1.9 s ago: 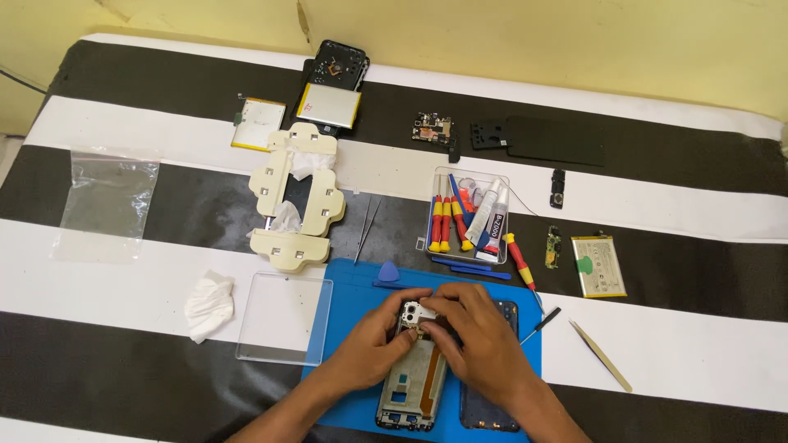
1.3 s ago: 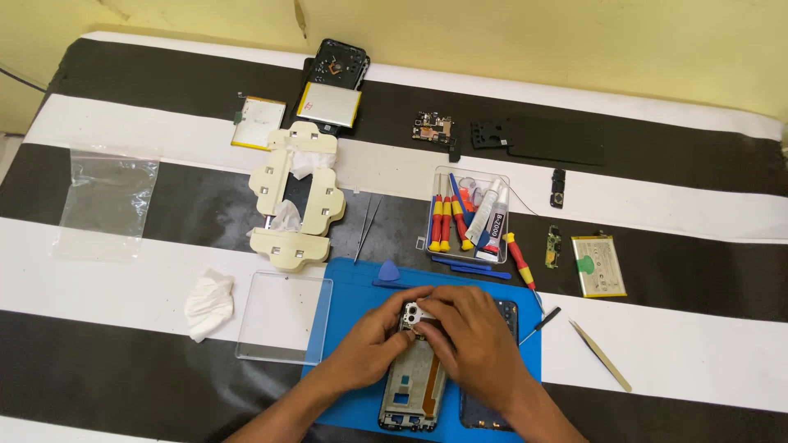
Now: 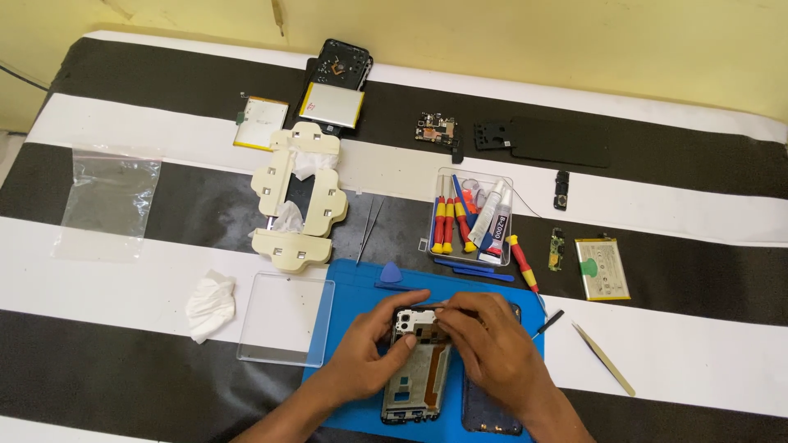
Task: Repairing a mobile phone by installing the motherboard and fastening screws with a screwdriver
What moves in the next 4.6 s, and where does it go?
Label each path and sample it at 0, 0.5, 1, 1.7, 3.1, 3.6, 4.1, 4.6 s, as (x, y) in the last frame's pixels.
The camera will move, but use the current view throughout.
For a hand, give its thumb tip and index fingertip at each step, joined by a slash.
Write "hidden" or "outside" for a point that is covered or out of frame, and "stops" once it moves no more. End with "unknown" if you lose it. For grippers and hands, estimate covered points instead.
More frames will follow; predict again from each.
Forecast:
silver camera bracket plate: (416, 319) (410, 351) (414, 359) (410, 344) (409, 336) (409, 328) (432, 314) (431, 316)
left hand: (415, 335)/(428, 294) (412, 365)/(419, 319) (410, 371)/(421, 338) (404, 354)/(410, 326) (408, 337)/(408, 322) (410, 331)/(408, 316) (410, 332)/(416, 296) (409, 323)/(414, 302)
right hand: (445, 328)/(438, 311) (427, 357)/(433, 345) (433, 363)/(447, 348) (449, 337)/(443, 320) (440, 337)/(434, 327) (440, 331)/(435, 321) (453, 314)/(453, 303) (449, 318)/(448, 306)

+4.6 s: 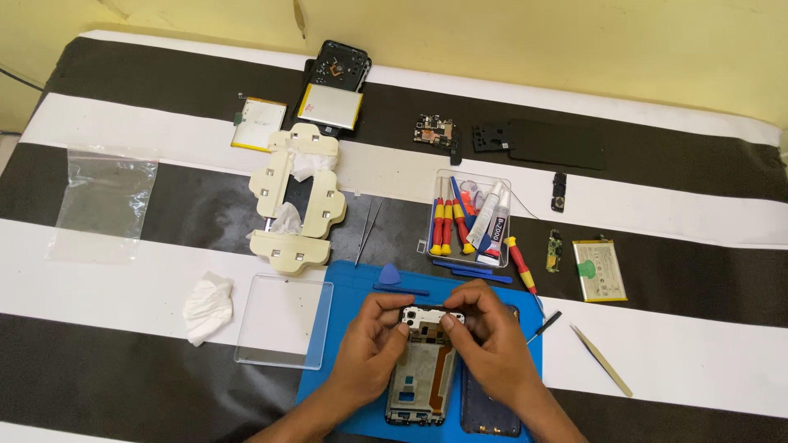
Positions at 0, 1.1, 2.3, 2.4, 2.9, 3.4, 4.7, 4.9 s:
open phone chassis with orange ribbon cable: (424, 367) (421, 374) (417, 374) (417, 373) (417, 372) (417, 372) (408, 371) (406, 370)
left hand: (407, 324)/(413, 302) (417, 336)/(424, 301) (423, 334)/(428, 298) (422, 334)/(428, 297) (419, 334)/(426, 296) (414, 330)/(420, 293) (417, 327)/(426, 291) (416, 328)/(426, 289)
right hand: (447, 318)/(447, 306) (436, 330)/(426, 303) (435, 322)/(432, 307) (433, 323)/(431, 307) (438, 324)/(430, 300) (437, 325)/(425, 297) (442, 316)/(432, 314) (441, 317)/(431, 311)

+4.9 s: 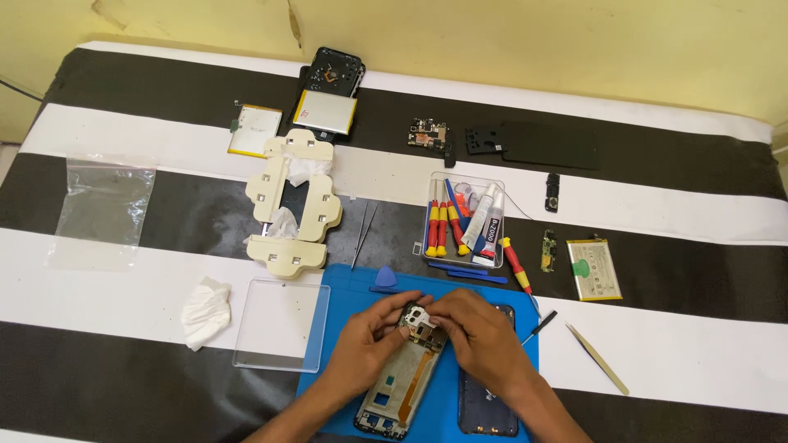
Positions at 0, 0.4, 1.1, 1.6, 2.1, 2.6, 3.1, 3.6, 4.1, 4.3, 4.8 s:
open phone chassis with orange ribbon cable: (403, 372) (402, 371) (400, 373) (402, 375) (404, 377) (399, 367) (399, 368) (402, 373) (408, 380) (412, 382) (425, 373)
silver camera bracket plate: (420, 316) (418, 316) (415, 319) (416, 319) (421, 327) (415, 318) (411, 319) (413, 327) (417, 343) (417, 351) (425, 367)
left hand: (412, 329)/(421, 291) (413, 329)/(420, 292) (412, 332)/(420, 293) (417, 329)/(419, 290) (416, 337)/(411, 286) (407, 321)/(399, 280) (409, 323)/(405, 282) (411, 326)/(410, 316) (415, 345)/(408, 337) (417, 354)/(409, 345) (415, 374)/(417, 359)
right hand: (436, 318)/(426, 313) (432, 318)/(424, 307) (424, 325)/(420, 314) (426, 319)/(421, 317) (431, 326)/(428, 318) (449, 315)/(435, 317) (440, 326)/(436, 325) (423, 327)/(422, 327) (425, 341)/(425, 340) (423, 348)/(424, 348) (430, 368)/(434, 360)

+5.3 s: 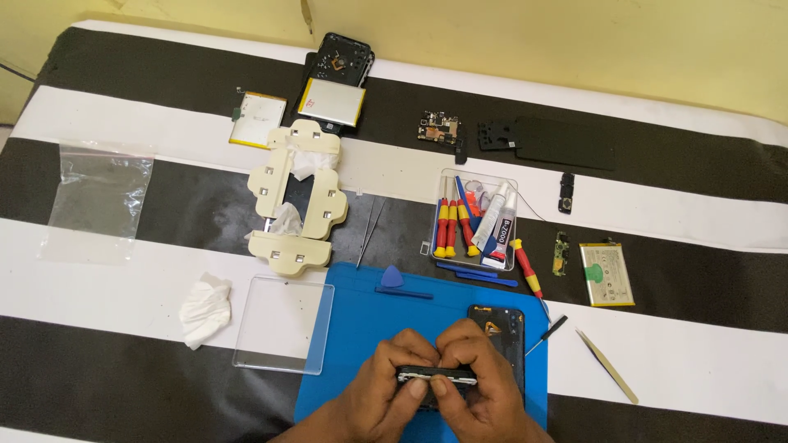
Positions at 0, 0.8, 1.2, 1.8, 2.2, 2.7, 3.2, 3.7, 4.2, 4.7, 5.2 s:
open phone chassis with orange ribbon cable: (435, 384) (430, 387) (435, 384) (436, 383) (440, 372) (433, 373) (427, 376) (429, 375) (421, 374) (422, 375) (409, 362)
silver camera bracket plate: (436, 378) (433, 379) (435, 373) (436, 364) (440, 318) (437, 316) (424, 318) (421, 313) (434, 321) (437, 321) (422, 306)
left hand: (422, 383)/(425, 369) (413, 380)/(420, 367) (418, 375)/(422, 363) (420, 371)/(421, 357) (433, 348)/(438, 292) (429, 336)/(426, 284) (429, 333)/(425, 283) (424, 322)/(429, 290) (424, 330)/(424, 297) (428, 325)/(429, 308) (414, 311)/(413, 297)
right hand: (437, 376)/(442, 372) (434, 381)/(436, 371) (445, 374)/(442, 364) (443, 363)/(441, 360) (452, 309)/(449, 316) (445, 311)/(446, 312) (436, 320)/(426, 306) (435, 322)/(422, 307) (435, 322)/(428, 310) (436, 318)/(429, 312) (547, 296)/(536, 288)

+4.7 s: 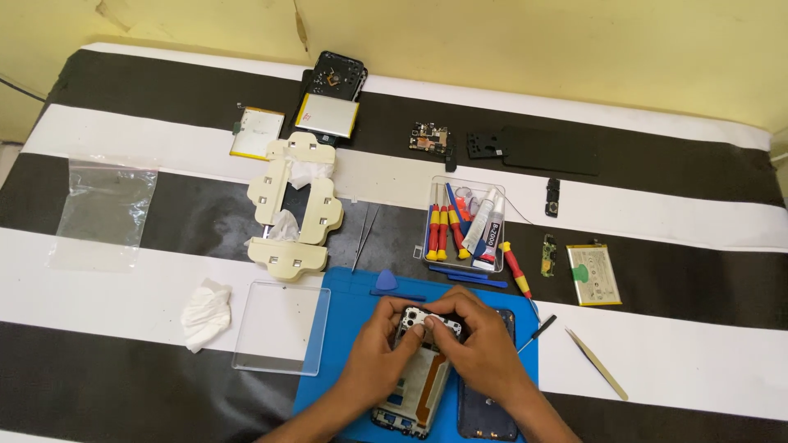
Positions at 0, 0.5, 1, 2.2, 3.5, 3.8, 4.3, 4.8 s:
open phone chassis with orange ribbon cable: (416, 373) (404, 362) (381, 343) (408, 364) (369, 340) (385, 358) (401, 369) (402, 369)
silver camera bracket plate: (430, 320) (416, 307) (383, 284) (419, 310) (366, 276) (391, 296) (417, 313) (418, 314)
red and yellow screwdriver: (517, 271) (517, 271) (517, 271) (517, 271) (563, 280) (551, 320) stops
small black screwdriver: (538, 331) (538, 331) (538, 331) (528, 340) (524, 351) stops
left hand: (422, 324)/(423, 308) (408, 312)/(407, 299) (376, 289)/(374, 278) (415, 317)/(411, 301) (368, 288)/(360, 267) (389, 304)/(385, 292) (412, 319)/(409, 306) (413, 320)/(410, 305)
right hand: (428, 317)/(422, 311) (534, 294)/(524, 286) (551, 338)/(563, 329) (522, 351)/(542, 325) (559, 287)/(574, 241) (544, 335)/(575, 293) (532, 329)/(572, 303) (537, 331)/(576, 304)

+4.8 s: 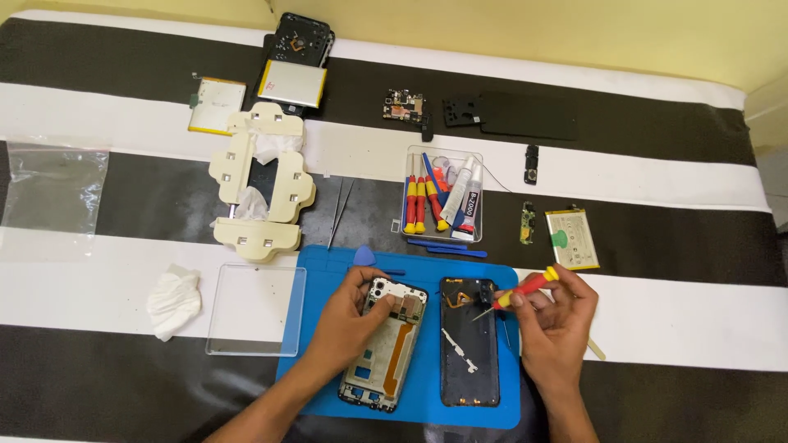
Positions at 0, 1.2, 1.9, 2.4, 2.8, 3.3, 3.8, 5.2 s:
open phone chassis with orange ribbon cable: (383, 345) (388, 353) (388, 356) stops
silver camera bracket plate: (398, 289) (407, 300) (407, 303) stops
red and yellow screwdriver: (526, 287) (454, 270) (448, 278) (453, 283) (448, 288) (451, 272) stops
left hand: (392, 296)/(389, 281) (402, 301)/(396, 299) (402, 302)/(387, 311) stops
right hand: (516, 299)/(554, 271) (443, 284)/(488, 250) (438, 290)/(481, 260) (443, 294)/(489, 263) (434, 296)/(474, 264) (435, 285)/(486, 253) stops

